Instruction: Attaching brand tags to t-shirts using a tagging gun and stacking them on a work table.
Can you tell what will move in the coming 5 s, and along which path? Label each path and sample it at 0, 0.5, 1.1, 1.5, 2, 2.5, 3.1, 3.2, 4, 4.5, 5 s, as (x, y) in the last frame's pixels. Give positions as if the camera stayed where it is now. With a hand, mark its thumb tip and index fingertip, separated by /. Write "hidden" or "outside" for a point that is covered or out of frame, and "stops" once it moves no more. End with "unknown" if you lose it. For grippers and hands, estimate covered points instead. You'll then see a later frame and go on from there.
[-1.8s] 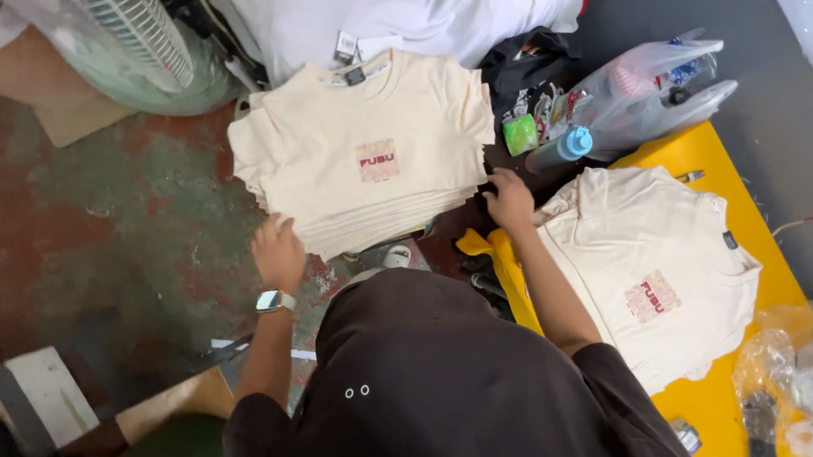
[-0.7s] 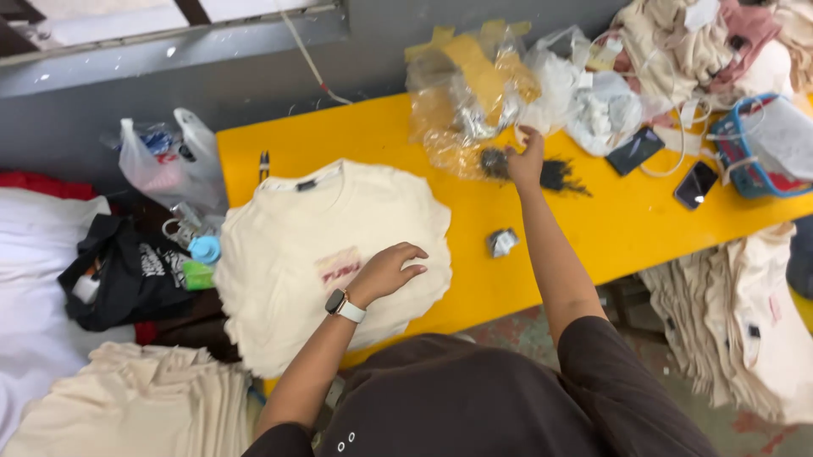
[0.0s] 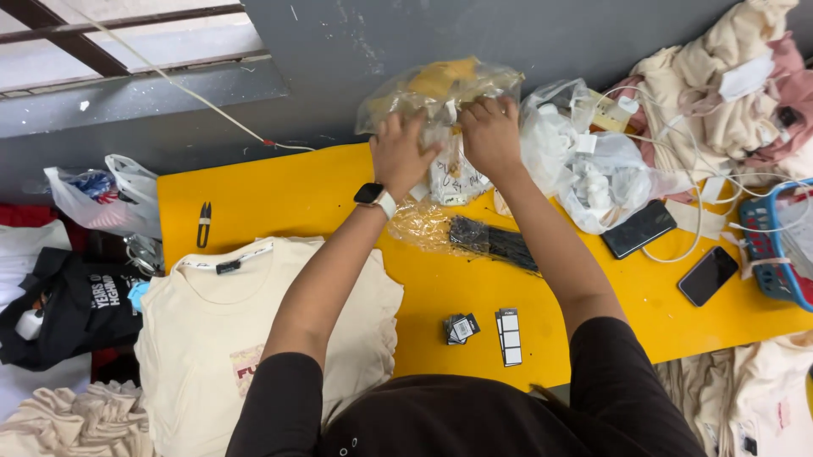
clear plastic bag with brown tape: (442, 99) (448, 146) (435, 155) (416, 158) (427, 123) (420, 185) hidden hidden hidden hidden hidden
bundle of long brand tags: hidden hidden hidden hidden hidden (443, 275) outside outside outside outside outside
white paper band: hidden hidden hidden hidden hidden (453, 266) outside outside (169, 454) outside outside
left hand: (439, 150)/(424, 117) (424, 153)/(433, 140) (423, 192)/(420, 190) (406, 190)/(406, 185) (381, 126)/(386, 119) (409, 337)/(388, 261) (274, 452)/(279, 409) outside/(259, 421) (115, 454)/(156, 409) outside/(261, 442) outside/(274, 441)
right hand: (467, 122)/(465, 113) (466, 149)/(455, 140) (430, 134)/(433, 121) (410, 121)/(416, 101) (420, 129)/(432, 100) (468, 288)/(459, 278) outside outside outside outside outside

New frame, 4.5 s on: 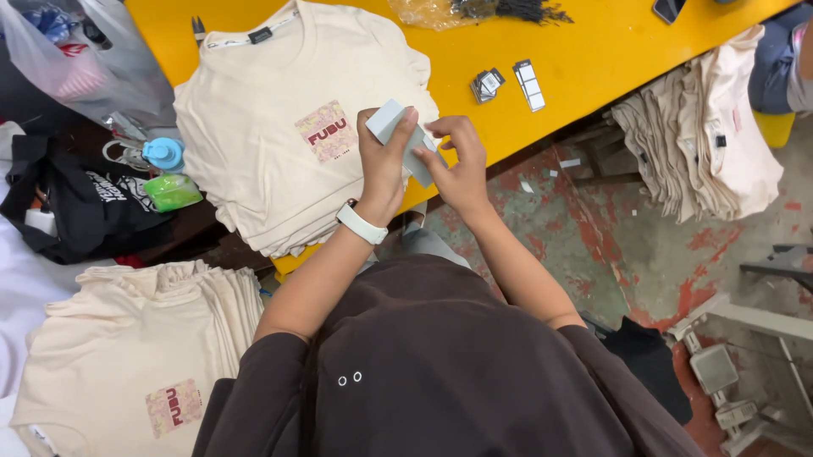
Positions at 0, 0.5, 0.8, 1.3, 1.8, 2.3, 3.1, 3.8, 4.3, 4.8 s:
bundle of long brand tags: (404, 142) (406, 153) (443, 122) (501, 86) (503, 67) (501, 62) (491, 113) (525, 129) (533, 80) (534, 81)
white paper band: (424, 136) (421, 145) (452, 106) (510, 74) (509, 54) (508, 42) (498, 73) (486, 126) (469, 95) (549, 79)
short white paper strip: hidden hidden hidden hidden hidden hidden hidden (541, 104) (564, 67) (553, 74)
left hand: (412, 110)/(388, 115) (408, 126)/(397, 114) (441, 96)/(427, 93) (500, 61)/(483, 52) (503, 40)/(482, 36) (518, 55)/(482, 42) (502, 95)/(492, 82) (458, 84)/(485, 80) (437, 69)/(462, 61) (558, 99)/(545, 98)
right hand: (416, 146)/(428, 122) (469, 121)/(461, 130) (464, 123)/(465, 117) (525, 82)/(524, 80) (523, 60)/(522, 61) (528, 46)/(525, 55) (517, 72)/(520, 74) (529, 141)/(522, 142) (532, 89)/(540, 93) (556, 73)/(571, 70)

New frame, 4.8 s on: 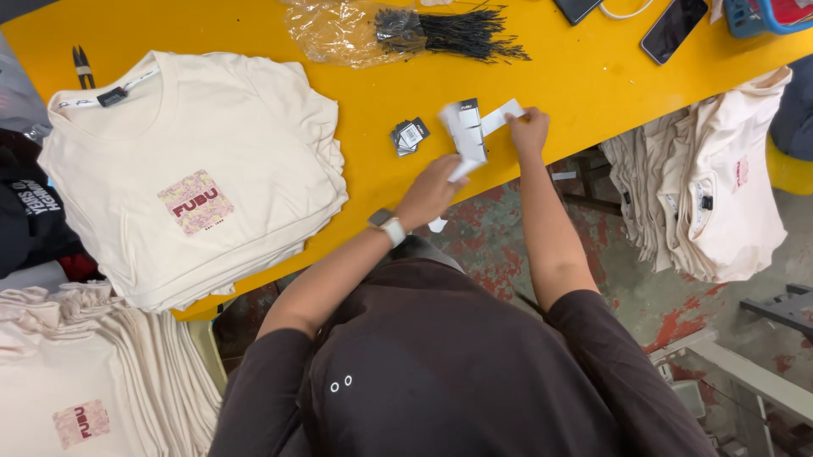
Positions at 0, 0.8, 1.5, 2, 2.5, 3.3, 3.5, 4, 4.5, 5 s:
white paper band: (462, 146) (516, 186) hidden hidden hidden hidden hidden hidden hidden hidden
short white paper strip: (500, 117) (547, 199) hidden hidden hidden hidden hidden hidden hidden hidden
long black and white brand tag: hidden hidden (475, 128) (479, 131) (504, 128) (409, 130) (402, 126) (378, 133) (350, 140) (250, 212)
small barcode tag: hidden hidden hidden (407, 135) (399, 137) (395, 103) (388, 102) (338, 131) (283, 164) (222, 200)
black string tag fastener: hidden hidden hidden hidden hidden hidden hidden outside (371, 115) (215, 129)
left hand: (466, 174)/(460, 164) (513, 211)/(511, 197) (419, 130)/(424, 113) (407, 133)/(408, 122) (400, 144)/(393, 118) (412, 110)/(400, 96) (405, 105)/(388, 100) (393, 118)/(404, 110) (340, 147)/(338, 149) (232, 209)/(216, 197)
right hand: (505, 115)/(524, 112) (550, 186)/(553, 185) (473, 113)/(474, 90) (485, 105)/(488, 90) (511, 100)/(508, 90) (430, 57)/(431, 55) outside outside (388, 108)/(388, 108) (282, 92)/(275, 85)

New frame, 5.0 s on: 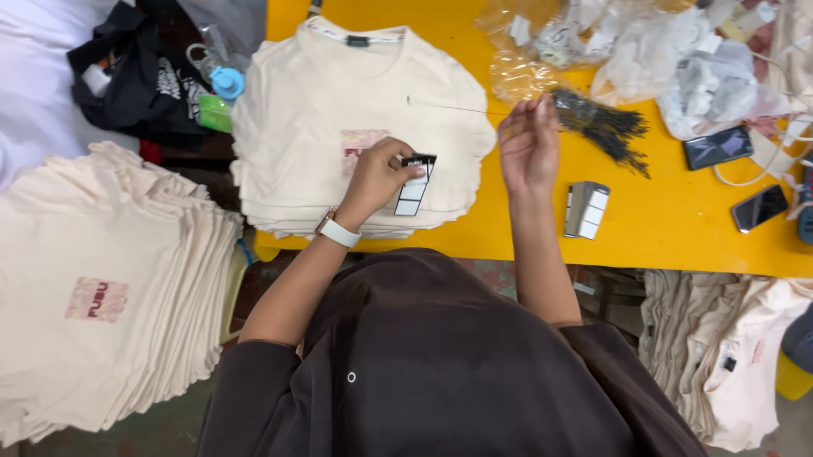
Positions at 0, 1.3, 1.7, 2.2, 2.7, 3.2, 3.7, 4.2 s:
long black and white brand tag: (414, 185) (349, 129) (358, 122) (368, 114) (358, 115) (358, 115) (379, 75) (344, 77)
small barcode tag: (412, 164) (346, 104) (356, 104) (367, 103) (370, 92) (370, 92) (373, 70) (341, 27)
black string tag fastener: (455, 108) (354, 105) (357, 105) (386, 83) (388, 78) (388, 78) (385, 61) (379, 61)
left hand: (420, 174)/(414, 159) (336, 112)/(336, 94) (334, 111)/(345, 101) (352, 98)/(361, 88) (357, 51)/(358, 33) (361, 46)/(359, 44) (401, 107)/(407, 110) (370, 71)/(374, 77)
right hand: (534, 109)/(533, 101) (352, 103)/(351, 105) (361, 109)/(367, 90) (402, 49)/(404, 47) (385, 47)/(379, 29) (384, 50)/(374, 22) (363, 43)/(359, 25) (345, 27)/(345, 26)

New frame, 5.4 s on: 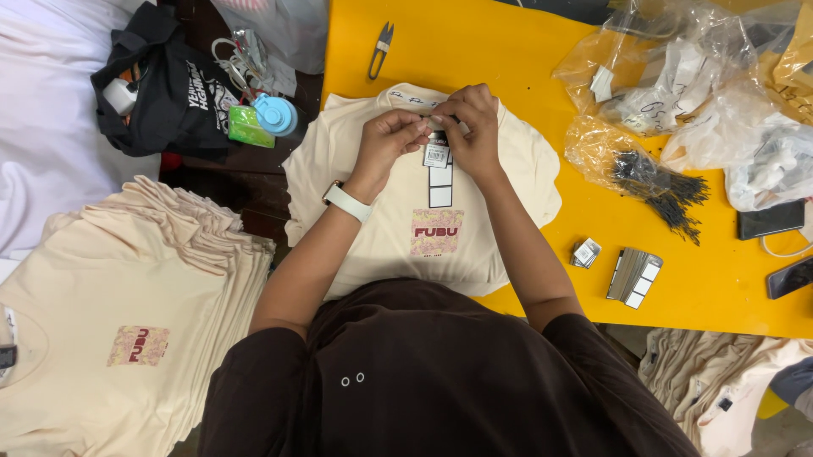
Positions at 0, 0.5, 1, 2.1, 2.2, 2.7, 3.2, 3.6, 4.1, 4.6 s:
black string tag fastener: (431, 122) (432, 123) (431, 123) (429, 143) (432, 143) (430, 147) (429, 150) (429, 150) (429, 150) hidden
black thread snips: (381, 49) (381, 49) (381, 49) (381, 49) (381, 49) (390, 38) (423, 68) (417, 102) (427, 105) (410, 100)
left hand: (423, 124)/(421, 123) (427, 124)/(428, 120) (425, 122)/(425, 122) (434, 151)/(427, 136) (426, 143)/(422, 126) (396, 44)/(369, 22) (436, 76)/(423, 68) (420, 109)/(410, 102) (427, 119)/(429, 111) (418, 109)/(407, 99)
right hand: (438, 112)/(433, 115) (438, 114)/(438, 119) (440, 114)/(439, 120) (431, 136)/(433, 145) (432, 139)/(434, 144) (442, 158)/(438, 162) (428, 128)/(429, 112) (445, 114)/(445, 120) (456, 106)/(456, 114) (423, 186)/(421, 154)

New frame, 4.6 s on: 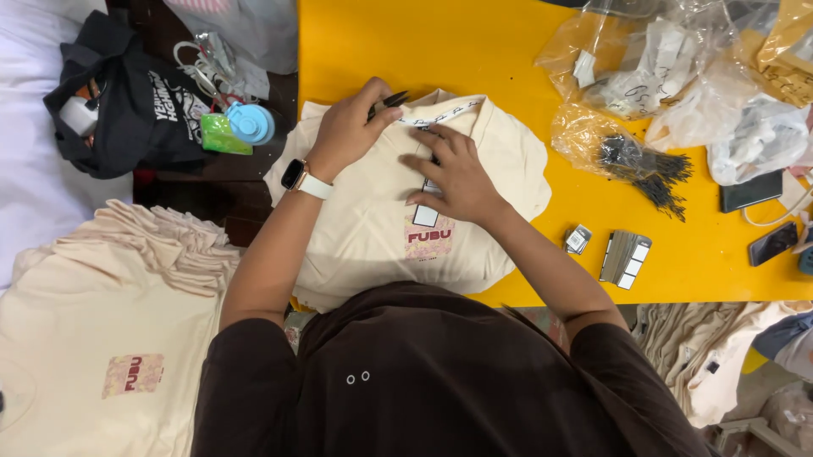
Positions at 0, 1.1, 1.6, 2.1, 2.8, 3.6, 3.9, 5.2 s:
black thread snips: (389, 103) (430, 93) (497, 100) (491, 83) (480, 114) (476, 82) (470, 117) hidden
left hand: (398, 111)/(385, 102) (440, 103)/(423, 101) (501, 114)/(492, 109) (490, 100)/(487, 97) (475, 128)/(466, 116) (474, 105)/(465, 84) (459, 132)/(468, 110) (288, 227)/(288, 237)
right hand: (409, 192)/(405, 159) (491, 94)/(494, 103) (509, 110)/(499, 105) (514, 110)/(512, 86) (478, 138)/(488, 102) (479, 136)/(491, 103) (480, 136)/(492, 102) (527, 253)/(533, 253)

